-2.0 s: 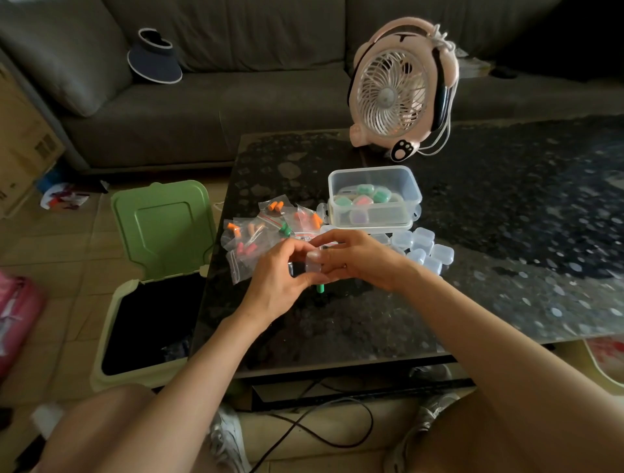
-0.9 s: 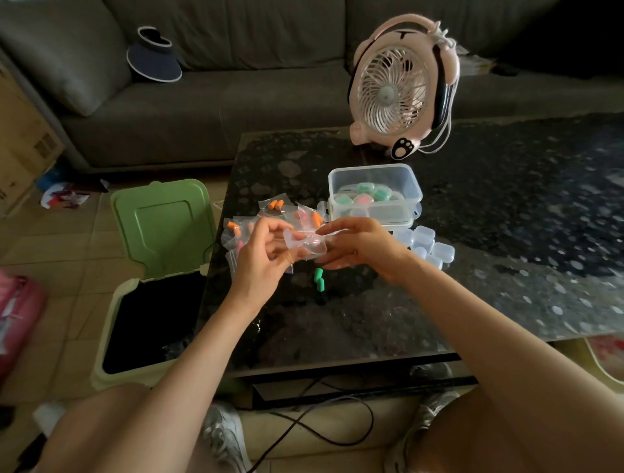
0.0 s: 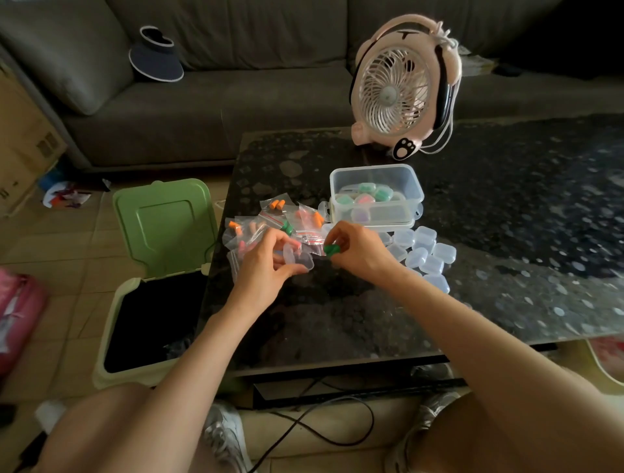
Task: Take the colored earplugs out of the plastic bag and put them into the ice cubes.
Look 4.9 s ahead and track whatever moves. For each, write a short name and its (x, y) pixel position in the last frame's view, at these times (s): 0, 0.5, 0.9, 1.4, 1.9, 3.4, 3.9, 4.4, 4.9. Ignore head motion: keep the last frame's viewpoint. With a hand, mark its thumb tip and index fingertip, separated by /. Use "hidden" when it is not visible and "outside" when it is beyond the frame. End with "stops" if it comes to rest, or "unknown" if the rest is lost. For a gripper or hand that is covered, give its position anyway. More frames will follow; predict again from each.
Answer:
small clear plastic case: (298, 257) (303, 254) (311, 254) (311, 253) (310, 252) (362, 196) stops
pair of green earplugs: (331, 250) (313, 257) (319, 247) (314, 251) (313, 251) hidden hidden hidden hidden
empty clear plastic bag: (235, 265) (235, 265) (235, 265) (235, 265) (235, 265) (235, 265) (224, 264) (150, 259) hidden
left hand: (305, 267)/(294, 244) (312, 265)/(295, 242) (317, 265)/(298, 240) (319, 266)/(301, 240) (317, 262)/(297, 238) (274, 281)/(253, 259) (259, 280)/(244, 265) (155, 274)/(155, 272) (183, 273)/(184, 272)
right hand: (330, 256)/(326, 244) (313, 259)/(303, 245) (326, 243)/(319, 234) (313, 253)/(315, 244) (316, 259)/(326, 250) (334, 214)/(330, 209) (302, 251)/(298, 248) (290, 260)/(281, 249) (299, 266)/(292, 231)

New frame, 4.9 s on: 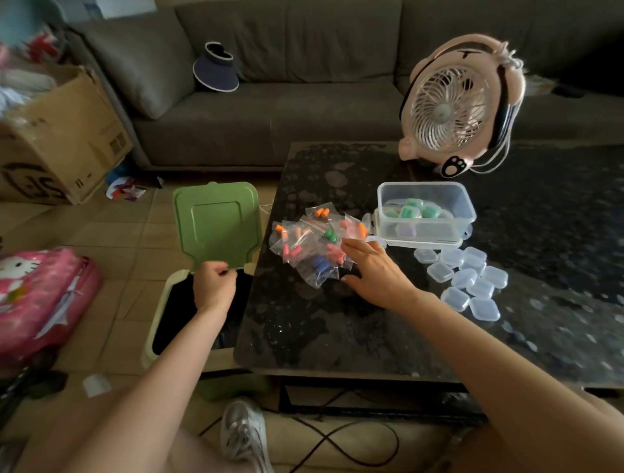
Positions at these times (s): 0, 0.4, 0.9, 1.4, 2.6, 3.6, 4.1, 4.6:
clear zip bag for pink earplugs: (339, 254) (339, 254) (356, 252) (356, 260) (356, 289) (359, 304) (356, 294) (369, 297)
pair of pink earplugs: (335, 254) (335, 254) (345, 253) (344, 256) (354, 293) (356, 318) (354, 308) (367, 311)
left hand: (230, 270)/(231, 269) (322, 256)/(324, 250) (345, 246)/(346, 244) (342, 246)/(333, 237) (371, 268)/(360, 259) (368, 272)/(369, 263) (363, 270)/(366, 265) (365, 268)/(363, 267)
right hand: (342, 274)/(337, 240) (352, 276)/(341, 254) (357, 261)/(367, 237) (378, 258)/(375, 265) (373, 281)/(375, 264) (377, 281)/(374, 272) (376, 279)/(374, 267) (382, 282)/(374, 272)

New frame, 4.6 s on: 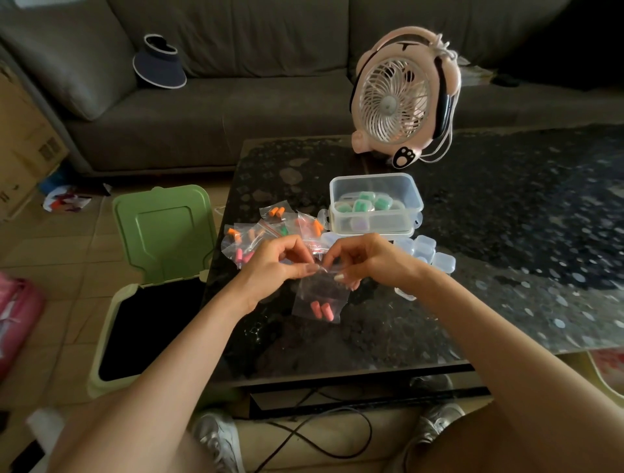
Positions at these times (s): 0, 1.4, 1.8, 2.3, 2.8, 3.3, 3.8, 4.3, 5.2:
clear zip bag for pink earplugs: (321, 296) (331, 288) (327, 285) (322, 273) (324, 272) (324, 274) (320, 261) (317, 259) (258, 273)
pair of pink earplugs: (322, 310) (346, 296) (342, 287) (335, 266) (331, 267) (317, 296) stops
small clear plastic case: (391, 264) (391, 264) (391, 264) (391, 264) (391, 264) (391, 264) (391, 264) (369, 263) (329, 260)
left hand: (316, 266)/(313, 266) (306, 263)/(306, 269) (298, 272)/(302, 277) (299, 276)/(301, 279) (306, 285)/(308, 290) (306, 284)/(308, 288) (306, 271)/(311, 270) (285, 251)/(277, 241) (332, 284)/(322, 247)
right hand: (335, 279)/(325, 270) (337, 283)/(332, 260) (352, 276)/(343, 276) (348, 272)/(341, 263) (348, 257)/(349, 256) (344, 255)/(347, 253) (342, 246)/(346, 244) (374, 254)/(377, 246) (331, 258)/(327, 239)

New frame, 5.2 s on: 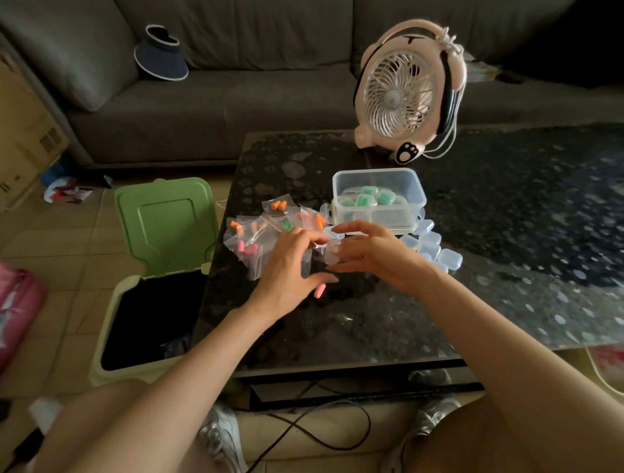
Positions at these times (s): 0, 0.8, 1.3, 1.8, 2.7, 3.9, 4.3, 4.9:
pair of pink earplugs: (319, 291) (319, 291) (319, 291) (319, 291) (319, 291) (319, 291) (314, 290) (320, 266)
small clear plastic case: (331, 254) (322, 261) (319, 262) (318, 261) (317, 259) (296, 254) (287, 261) (311, 266)
left hand: (335, 277)/(325, 240) (334, 273)/(320, 249) (331, 278)/(320, 253) (333, 274)/(322, 250) (322, 271)/(319, 244) (306, 252)/(287, 240) (297, 264)/(279, 252) (314, 275)/(302, 251)
right hand: (334, 252)/(330, 233) (321, 259)/(313, 247) (320, 262)/(310, 247) (318, 259)/(310, 249) (324, 258)/(317, 237) (332, 285)/(318, 274) (312, 296)/(313, 289) (316, 270)/(323, 257)

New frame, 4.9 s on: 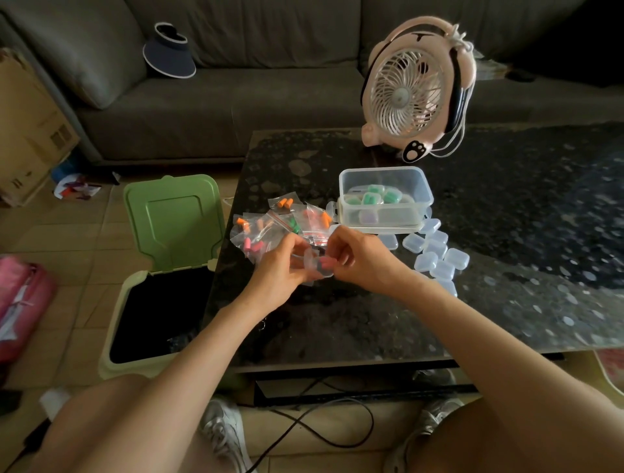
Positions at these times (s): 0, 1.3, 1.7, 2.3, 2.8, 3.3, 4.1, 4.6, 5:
clear zip bag for pink earplugs: (303, 268) (303, 268) (303, 268) (280, 236) (173, 272) hidden hidden hidden hidden
pair of pink earplugs: (327, 263) (369, 217) (404, 208) stops
small clear plastic case: (318, 263) (369, 216) (404, 208) stops
clear zip bag with blue earplugs: hidden hidden hidden (282, 259) (282, 259) (282, 259) (312, 231) (320, 228) (321, 272)
left hand: (320, 273)/(308, 248) (314, 261)/(312, 248) (320, 283)/(308, 260) (283, 244)/(278, 245) (148, 276)/(141, 274) (173, 273)/(170, 267) (299, 234)/(304, 238) (300, 239)/(309, 236) (320, 239)/(325, 239)
right hand: (322, 267)/(329, 254) (374, 213)/(370, 210) (377, 200)/(371, 191) (344, 213)/(335, 223) (313, 222)/(304, 230) (317, 223)/(309, 232) (335, 256)/(325, 229) (352, 209)/(326, 234) (332, 259)/(333, 256)

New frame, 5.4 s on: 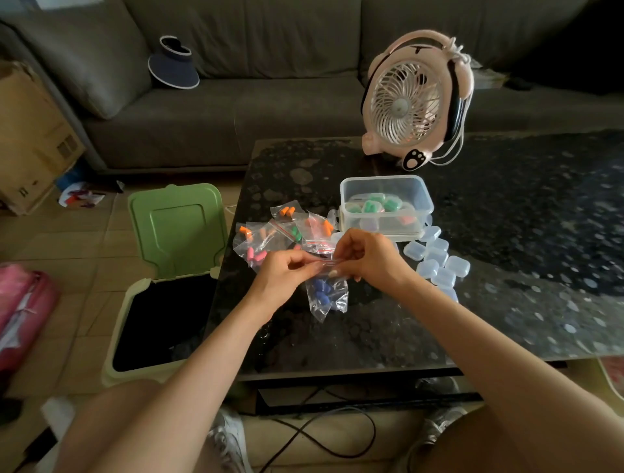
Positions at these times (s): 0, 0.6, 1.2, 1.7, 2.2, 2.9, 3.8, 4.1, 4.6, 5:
clear zip bag with blue earplugs: (326, 291) (319, 290) (325, 290) (329, 295) (354, 292) (330, 274) (326, 274) (325, 270) (330, 266) (326, 255)
left hand: (319, 265)/(325, 263) (324, 267)/(310, 271) (322, 262)/(318, 266) (323, 254)/(330, 254) (339, 272)/(339, 266) (309, 261)/(308, 265) (307, 273)/(306, 286) (311, 278)/(311, 290) (311, 270)/(313, 275) (304, 265)/(311, 261)
right hand: (331, 274)/(336, 259) (329, 272)/(329, 258) (325, 267)/(338, 267) (327, 256)/(339, 259) (330, 254)/(335, 260) (350, 279)/(344, 267) (347, 268)/(341, 261) (340, 253)/(346, 256) (345, 249)/(346, 248) (352, 242)/(351, 241)

